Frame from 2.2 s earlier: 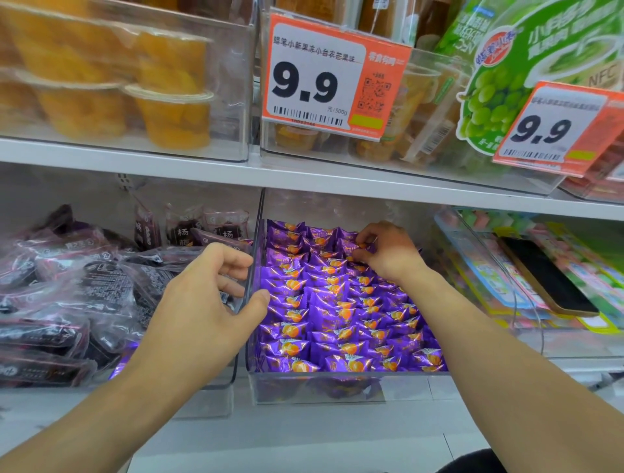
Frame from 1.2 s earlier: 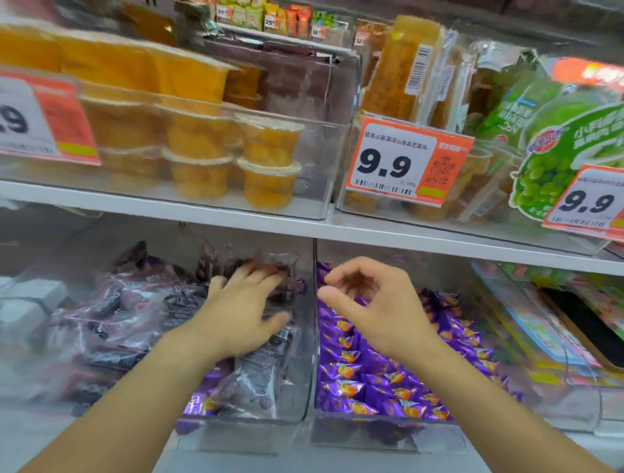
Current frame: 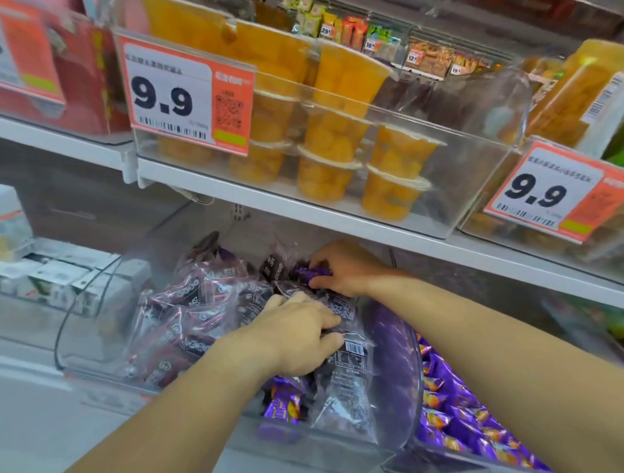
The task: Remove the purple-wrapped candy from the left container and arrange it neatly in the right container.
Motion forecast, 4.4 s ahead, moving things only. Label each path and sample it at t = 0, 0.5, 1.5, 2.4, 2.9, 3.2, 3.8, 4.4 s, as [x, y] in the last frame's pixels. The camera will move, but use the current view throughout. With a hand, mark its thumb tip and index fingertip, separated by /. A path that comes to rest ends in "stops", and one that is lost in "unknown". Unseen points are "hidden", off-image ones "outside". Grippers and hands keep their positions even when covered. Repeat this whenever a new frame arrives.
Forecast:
purple-wrapped candy: [314, 274] [344, 304] [511, 355] [509, 352] [532, 347] [503, 363] [475, 379] [499, 356]
purple-wrapped candy: hidden hidden [441, 352] [454, 351] [453, 346] [452, 354] [474, 351] [501, 340]
left hand: [343, 329]/[341, 319] [327, 271]/[330, 330] [455, 335]/[437, 332] [479, 371]/[469, 358] [460, 341]/[468, 358] [470, 321]/[486, 365] [474, 367]/[478, 371] [484, 372]/[456, 326]
right hand: [309, 281]/[313, 274] [327, 313]/[323, 294] [526, 370]/[501, 345] [535, 365]/[501, 339] [582, 362]/[541, 351] [556, 385]/[503, 360] [541, 403]/[490, 350] [492, 375]/[501, 340]

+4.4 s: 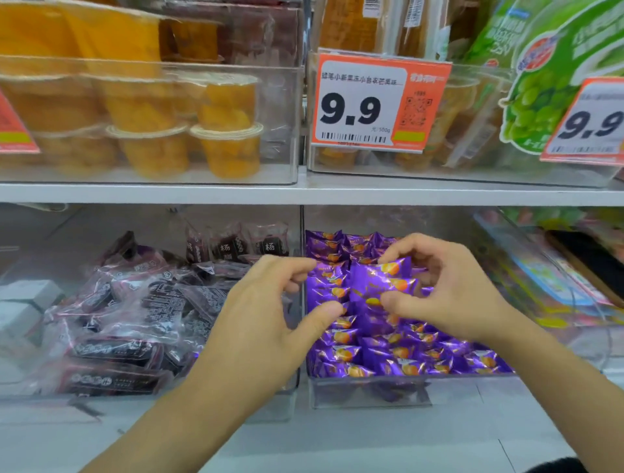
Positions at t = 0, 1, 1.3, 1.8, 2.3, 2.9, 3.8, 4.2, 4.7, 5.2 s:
purple-wrapped candy: [382, 283] [407, 254] [403, 258] [403, 260] [401, 261] [402, 264] hidden hidden hidden hidden
purple-wrapped candy: [382, 267] [406, 246] [402, 250] [402, 252] [400, 254] [401, 256] hidden hidden hidden hidden
purple-wrapped candy: [202, 376] [202, 376] [202, 376] [202, 376] [202, 376] [202, 376] [202, 376] [205, 371] [174, 334] [53, 329]
left hand: [344, 304]/[325, 267] [320, 306]/[305, 273] [321, 305]/[306, 274] [322, 305]/[305, 273] [321, 303]/[305, 273] [321, 305]/[304, 273] [201, 355]/[201, 349] [216, 384]/[196, 356] [169, 357]/[171, 318] [49, 314]/[68, 320]
right hand: [379, 302]/[383, 268] [404, 271]/[397, 246] [403, 273]/[406, 241] [405, 276]/[405, 258] [400, 276]/[408, 249] [402, 282]/[412, 254] [288, 324]/[289, 321] [213, 355]/[205, 323] [153, 357]/[163, 320] [80, 341]/[93, 308]

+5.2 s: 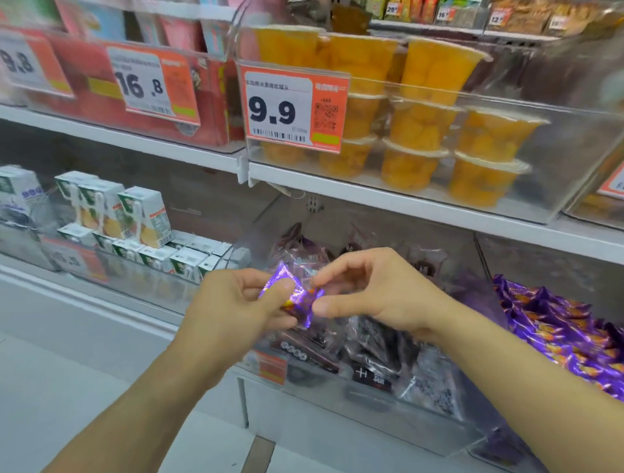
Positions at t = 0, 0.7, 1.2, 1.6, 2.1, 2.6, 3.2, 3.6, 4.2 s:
purple-wrapped candy: [293, 295] [281, 301] [299, 284] [437, 321] [551, 317] [603, 314] outside outside [604, 343]
purple-wrapped candy: hidden [311, 234] [348, 266] [473, 309] [618, 324] outside outside outside [594, 352]
left hand: [293, 281]/[295, 289] [277, 286]/[284, 301] [299, 268]/[304, 277] [428, 289]/[437, 319] [530, 283]/[534, 312] [598, 286]/[599, 321] outside [521, 340]/[501, 301] [511, 339]/[495, 311]
right hand: [317, 311]/[317, 286] [308, 237]/[313, 236] [363, 264]/[343, 264] [484, 288]/[467, 283] outside/[610, 333] outside outside/[614, 323] outside [586, 368]/[588, 339]

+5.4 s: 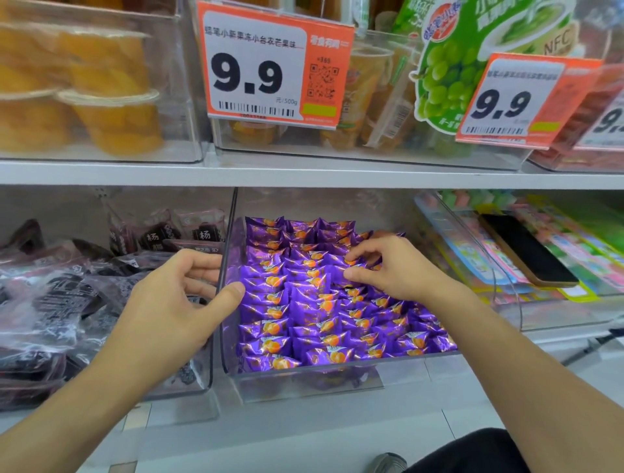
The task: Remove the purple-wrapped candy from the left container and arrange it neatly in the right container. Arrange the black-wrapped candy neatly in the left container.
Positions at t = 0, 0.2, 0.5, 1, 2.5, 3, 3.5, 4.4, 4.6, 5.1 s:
black candy packet in clear wrap: [23, 238] [23, 238] [23, 238] [23, 238] [14, 226] [12, 228] outside outside [53, 223] [34, 226]
left hand: [242, 287]/[229, 265] [245, 288]/[228, 264] [166, 246]/[171, 260] [45, 291]/[34, 274] outside outside outside outside outside [10, 297]/[22, 270]
right hand: [343, 273]/[345, 260] [336, 257]/[338, 242] [228, 305]/[226, 304] [23, 309]/[33, 282] outside/[24, 226] outside/[7, 222] outside outside [15, 226]/[24, 207] [5, 223]/[32, 226]

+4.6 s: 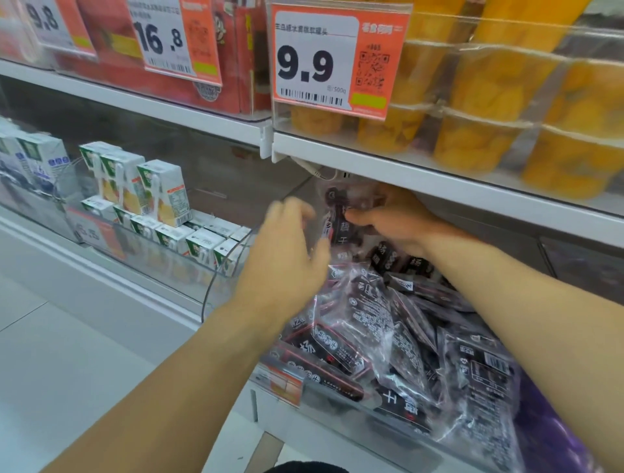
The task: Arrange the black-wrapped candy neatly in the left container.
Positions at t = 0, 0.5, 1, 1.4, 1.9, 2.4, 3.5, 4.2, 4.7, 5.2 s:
black candy packet in clear wrap: [343, 219] [328, 218] [328, 223] [334, 224] [343, 222] [333, 228] [321, 234] stops
black candy packet in clear wrap: hidden hidden hidden hidden [382, 254] [382, 254] hidden hidden [364, 250] [375, 244]
left hand: [326, 238]/[313, 212] [336, 277]/[334, 255] [335, 286]/[333, 264] [334, 284]/[331, 266] [346, 260]/[329, 257] [360, 276]/[337, 270] [358, 272]/[342, 280] [358, 270]/[342, 267] [358, 271]/[336, 266] [356, 272]/[321, 236]
right hand: [336, 217]/[340, 203] [327, 212]/[337, 219] [315, 227]/[351, 221] [333, 225]/[345, 209] [360, 211]/[363, 212] [343, 217]/[347, 212] [321, 235]/[332, 209] [327, 240]/[349, 231] [378, 255]/[373, 249] [384, 238]/[378, 224]

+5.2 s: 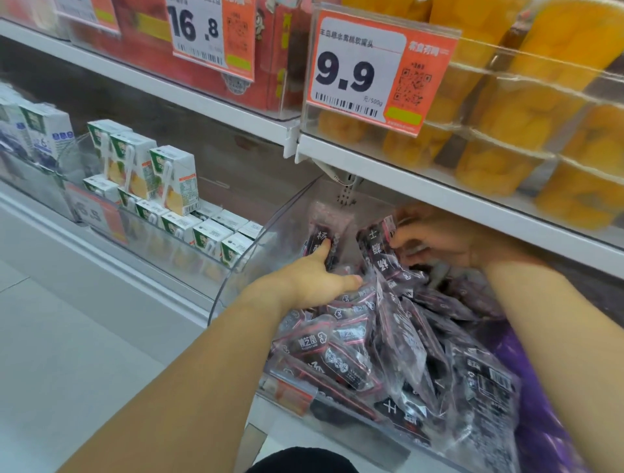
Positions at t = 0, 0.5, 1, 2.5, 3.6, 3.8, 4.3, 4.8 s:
black candy packet in clear wrap: [382, 251] [361, 248] [330, 243] [330, 244] hidden hidden hidden hidden
black candy packet in clear wrap: hidden hidden hidden [342, 282] [320, 250] [303, 266] [315, 263] [340, 241]
left hand: [361, 277]/[327, 238] [363, 275]/[329, 291] [357, 279]/[321, 279] [340, 279]/[320, 287] [308, 188]/[308, 208] [322, 241]/[308, 228] [342, 260]/[324, 244] [348, 293]/[299, 282]
right hand: [390, 245]/[386, 232] [370, 251]/[365, 218] [333, 252]/[341, 218] [352, 297]/[342, 271] [336, 229]/[329, 214] [312, 224]/[320, 239] [322, 262]/[311, 215] [344, 215]/[346, 211]

